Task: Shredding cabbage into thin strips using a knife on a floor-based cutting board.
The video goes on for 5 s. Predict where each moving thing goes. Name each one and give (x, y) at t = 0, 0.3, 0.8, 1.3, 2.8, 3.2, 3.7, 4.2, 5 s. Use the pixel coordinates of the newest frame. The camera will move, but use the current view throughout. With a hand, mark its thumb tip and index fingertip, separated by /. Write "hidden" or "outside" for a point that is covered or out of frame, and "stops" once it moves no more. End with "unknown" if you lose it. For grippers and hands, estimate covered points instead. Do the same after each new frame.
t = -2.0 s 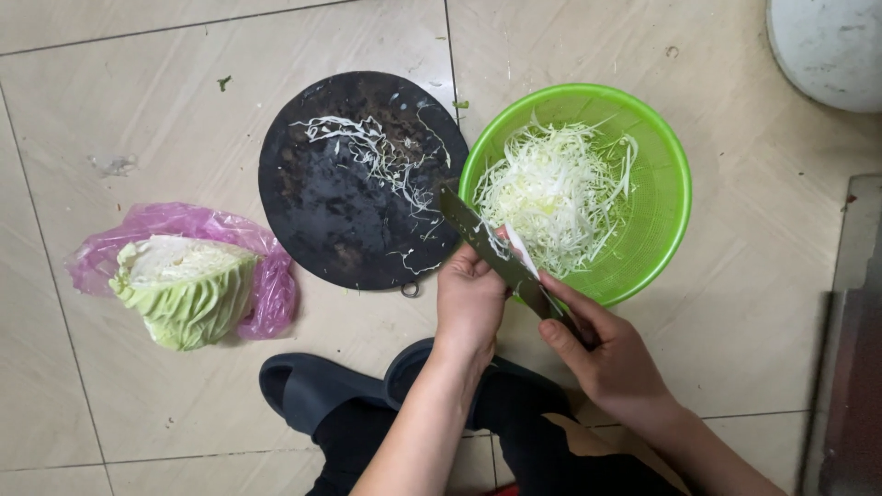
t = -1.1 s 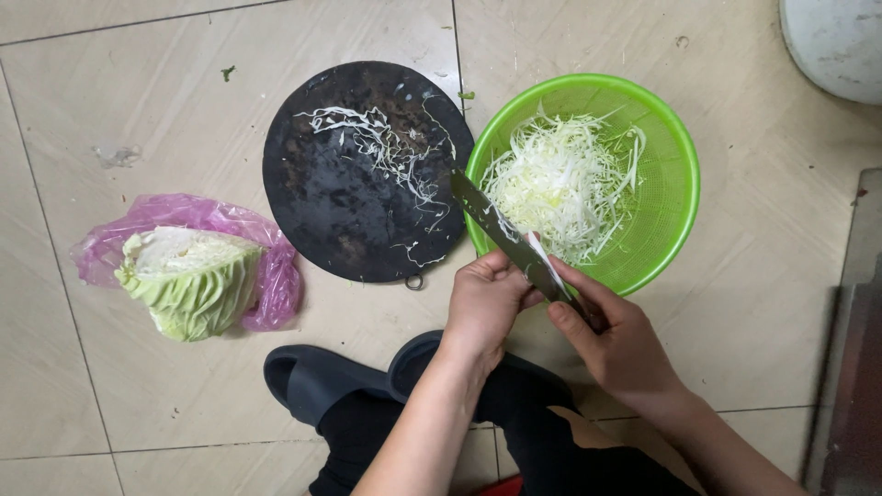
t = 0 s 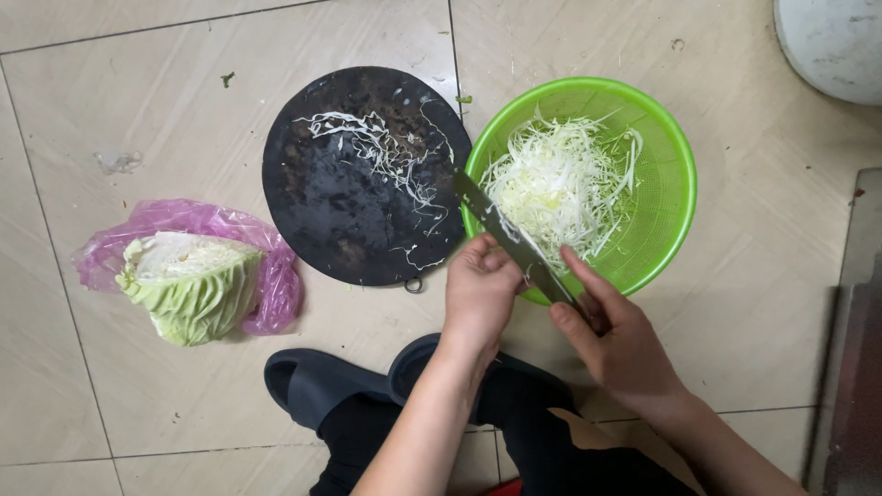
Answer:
long kitchen knife with wooden handle: (532, 266) (527, 271) (528, 269) (524, 273) (536, 261) (601, 225) (612, 226) (606, 228) (533, 266)
white cabbage strip: (515, 234) (525, 244) (535, 253) (525, 249) (562, 277) hidden hidden hidden hidden
left hand: (519, 263)/(519, 242) (516, 251)/(514, 229) (525, 261)/(526, 249) (509, 238)/(518, 244) (559, 298)/(564, 279) (558, 272)/(544, 227) (562, 176)/(565, 169) (538, 244)/(542, 236) (522, 248)/(531, 247)
right hand: (554, 318)/(561, 252) (551, 324)/(543, 268) (550, 321)/(545, 264) (549, 325)/(544, 267) (557, 302)/(570, 261) (619, 252)/(632, 220) (626, 251)/(623, 223) (622, 255)/(608, 233) (550, 319)/(547, 261)

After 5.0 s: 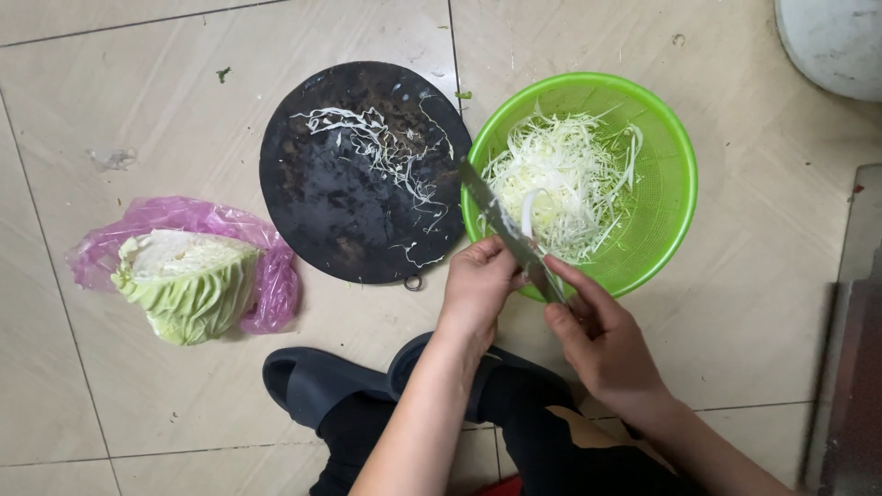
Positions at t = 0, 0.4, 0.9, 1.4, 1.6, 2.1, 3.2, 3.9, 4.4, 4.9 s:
long kitchen knife with wooden handle: (532, 266) (528, 271) (529, 270) (531, 268) (532, 266) (536, 255) (532, 262) (537, 252) (564, 238) (523, 272)
white cabbage strip: (528, 215) (525, 220) (525, 223) (520, 221) (524, 224) (536, 233) (540, 241) (553, 250) (562, 274) (519, 236)
left hand: (521, 248)/(530, 247) (522, 243)/(530, 246) (524, 251)/(530, 249) (522, 253)/(526, 244) (526, 256)/(530, 247) (536, 275)/(539, 257) (525, 270)/(536, 246) (540, 287)/(540, 250) (549, 281)/(544, 245) (508, 234)/(513, 227)
right hand: (548, 319)/(546, 261) (545, 323)/(538, 269) (546, 319)/(541, 266) (548, 316)/(540, 264) (548, 316)/(541, 263) (558, 303)/(554, 256) (551, 307)/(549, 260) (557, 297)/(556, 254) (580, 271)/(580, 238) (545, 325)/(539, 271)

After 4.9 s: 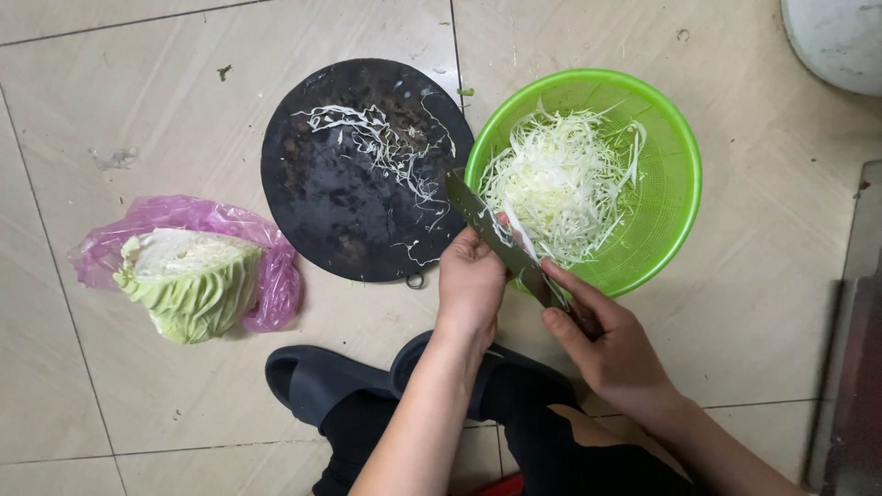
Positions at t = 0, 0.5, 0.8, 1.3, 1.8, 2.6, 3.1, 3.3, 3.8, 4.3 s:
long kitchen knife with wooden handle: (525, 270) (525, 267) (524, 269) (527, 264) (529, 266) (531, 265) (535, 258) (538, 249) (598, 225) (640, 211)
white cabbage strip: (521, 234) (524, 234) (518, 233) (523, 235) (522, 239) (539, 251) (550, 257) (559, 262) hidden hidden
left hand: (510, 232)/(515, 225) (518, 246)/(522, 233) (511, 245)/(510, 228) (518, 256)/(517, 243) (516, 256)/(518, 244) (530, 270)/(534, 256) (544, 282)/(544, 259) (549, 286)/(551, 261) (547, 264)/(527, 212) (581, 245)/(598, 209)
right hand: (547, 323)/(541, 270) (545, 321)/(538, 265) (545, 320)/(537, 268) (548, 317)/(541, 261) (549, 319)/(542, 264) (549, 313)/(545, 264) (556, 299)/(553, 261) (560, 291)/(558, 255) (615, 258)/(626, 216) (657, 237)/(650, 212)

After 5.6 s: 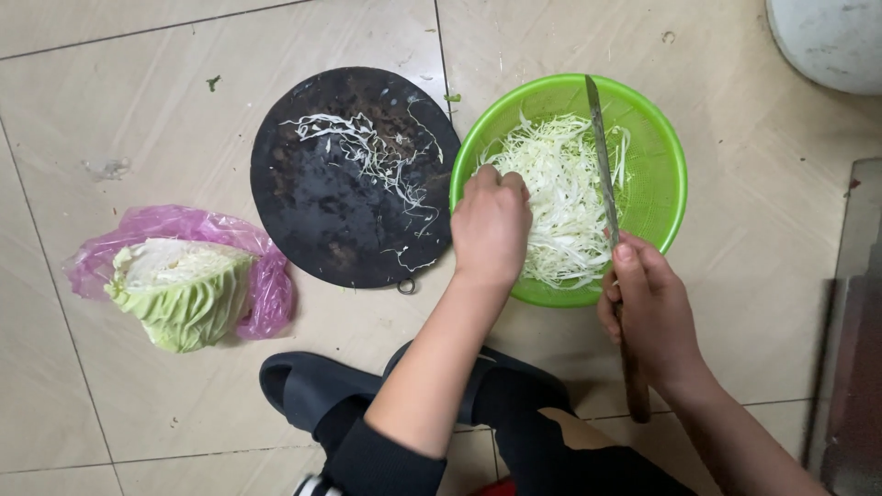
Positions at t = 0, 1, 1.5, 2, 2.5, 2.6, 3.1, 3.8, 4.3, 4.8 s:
long kitchen knife with wooden handle: (612, 225) (603, 229) (595, 236) (558, 255) (531, 252) (531, 253) (530, 254) (534, 248) (537, 243) (558, 233)
white cabbage strip: hidden hidden (546, 240) (529, 227) (524, 222) (524, 222) (528, 226) (534, 229) (550, 250) (569, 256)
left hand: (516, 200)/(516, 197) (542, 201)/(556, 191) (523, 240)/(532, 233) (521, 234)/(493, 211) (517, 232)/(513, 215) (518, 230)/(514, 214) (525, 238)/(516, 217) (530, 245)/(522, 229) (541, 260)/(529, 237) (564, 285)/(551, 242)
right hand: (630, 244)/(612, 232) (621, 246)/(590, 235) (616, 245)/(579, 249) (574, 277)/(560, 249) (552, 295)/(542, 255) (551, 295)/(540, 255) (550, 295)/(541, 254) (556, 293)/(548, 252) (554, 288)/(549, 248) (574, 265)/(565, 235)

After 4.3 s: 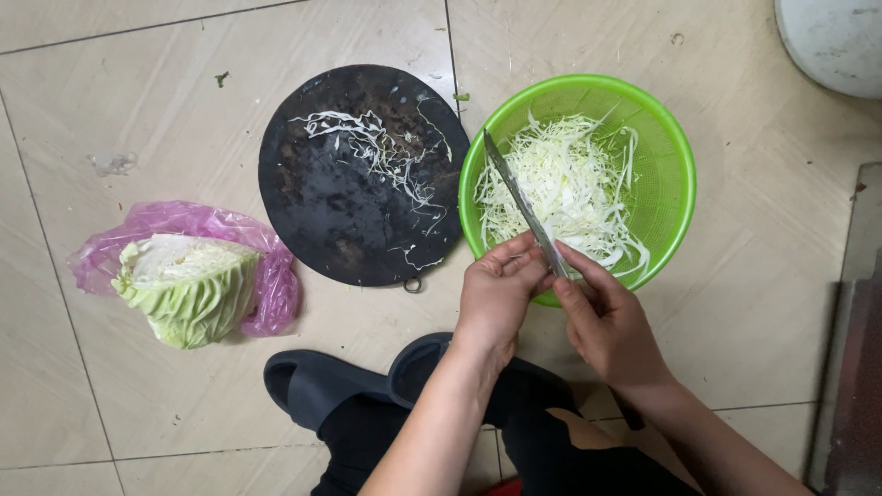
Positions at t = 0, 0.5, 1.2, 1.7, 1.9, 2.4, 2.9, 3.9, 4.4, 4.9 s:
long kitchen knife with wooden handle: (543, 242) (564, 232) (536, 256) (538, 250) (538, 252) (550, 240) (531, 260) (532, 254) (570, 234) (610, 220)
white cabbage strip: (555, 249) (575, 255) (523, 224) (544, 241) (547, 243) (569, 259) (525, 235) (557, 263) hidden hidden
left hand: (547, 260)/(534, 237) (570, 284)/(556, 242) (529, 241)/(526, 225) (536, 260)/(537, 240) (537, 267)/(539, 244) (556, 287)/(545, 252) (529, 254)/(521, 234) (538, 275)/(540, 261) (542, 260)/(542, 238) (570, 152)/(549, 147)
right hand: (561, 287)/(555, 247) (580, 264)/(571, 235) (558, 299)/(553, 252) (560, 295)/(558, 249) (560, 295)/(559, 249) (568, 286)/(565, 248) (554, 305)/(553, 255) (547, 297)/(552, 251) (587, 268)/(607, 220) (625, 252)/(625, 216)

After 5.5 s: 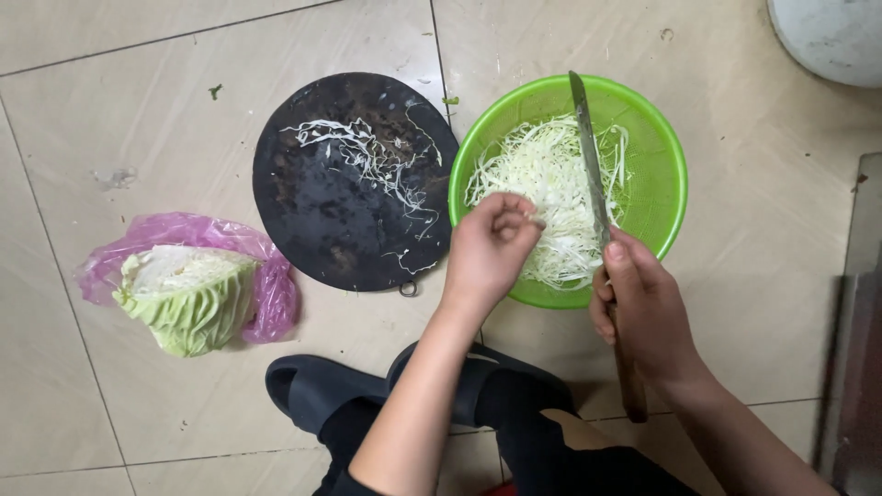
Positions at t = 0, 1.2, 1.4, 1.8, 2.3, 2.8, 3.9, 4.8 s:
long kitchen knife with wooden handle: (601, 220) (525, 256) (524, 255) (524, 256) (528, 250) (543, 233) (522, 255) (523, 254)
long white cabbage strip: (539, 216) (527, 219) (530, 222) (539, 232) (550, 238) (580, 256) (540, 247) (544, 250)
left hand: (533, 233)/(532, 216) (522, 244)/(519, 228) (524, 249)/(524, 232) (526, 264)/(529, 243) (536, 270)/(538, 248) (551, 279)/(548, 247) (528, 260)/(530, 247) (521, 270)/(532, 253)
right hand: (617, 242)/(602, 226) (546, 298)/(545, 252) (544, 297)/(546, 253) (541, 298)/(545, 254) (543, 292)/(548, 250) (559, 276)/(562, 242) (541, 300)/(545, 249) (541, 295)/(544, 246)

